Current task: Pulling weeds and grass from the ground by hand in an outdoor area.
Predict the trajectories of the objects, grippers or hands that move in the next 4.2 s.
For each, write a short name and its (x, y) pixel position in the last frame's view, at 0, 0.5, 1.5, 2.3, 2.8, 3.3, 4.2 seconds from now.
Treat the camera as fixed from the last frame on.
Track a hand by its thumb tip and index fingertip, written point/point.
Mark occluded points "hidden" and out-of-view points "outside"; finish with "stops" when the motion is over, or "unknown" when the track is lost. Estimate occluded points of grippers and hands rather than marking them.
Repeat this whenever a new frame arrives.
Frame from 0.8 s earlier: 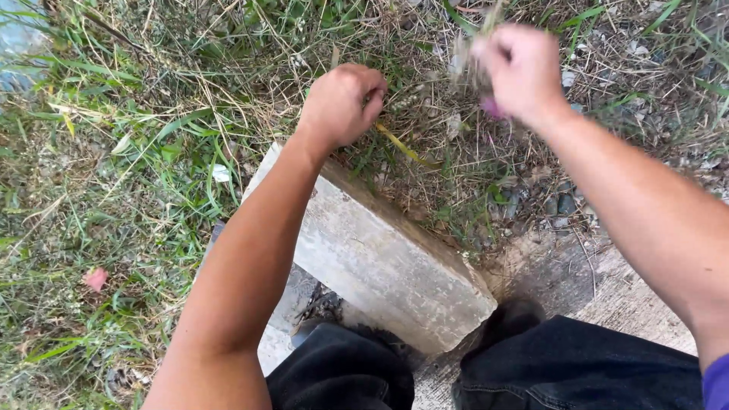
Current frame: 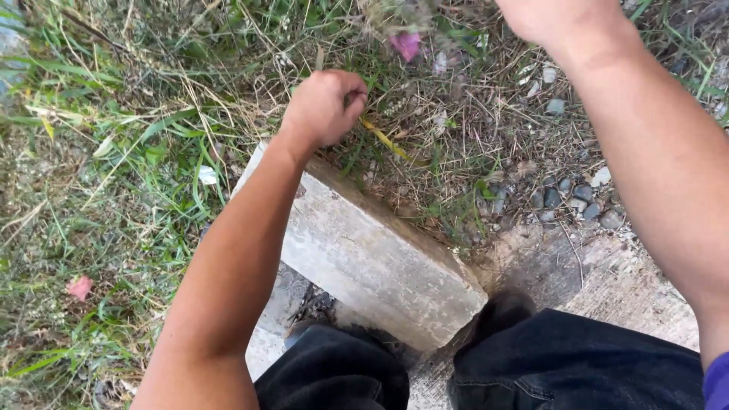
small green weed tuft: (481, 190) (481, 190) (474, 75) hidden hidden hidden hidden
left hand: (353, 94)/(364, 108) (420, 178)/(439, 150) (468, 96)/(470, 111) (435, 85)/(439, 63) (434, 120)/(441, 99) (416, 148)/(421, 133) (308, 56)/(316, 65)
right hand: (476, 39)/(495, 64) (475, 193)/(497, 184) (477, 49)/(478, 80) (613, 155)/(636, 138) (577, 49)/(566, 29) outside (401, 163)/(409, 163)

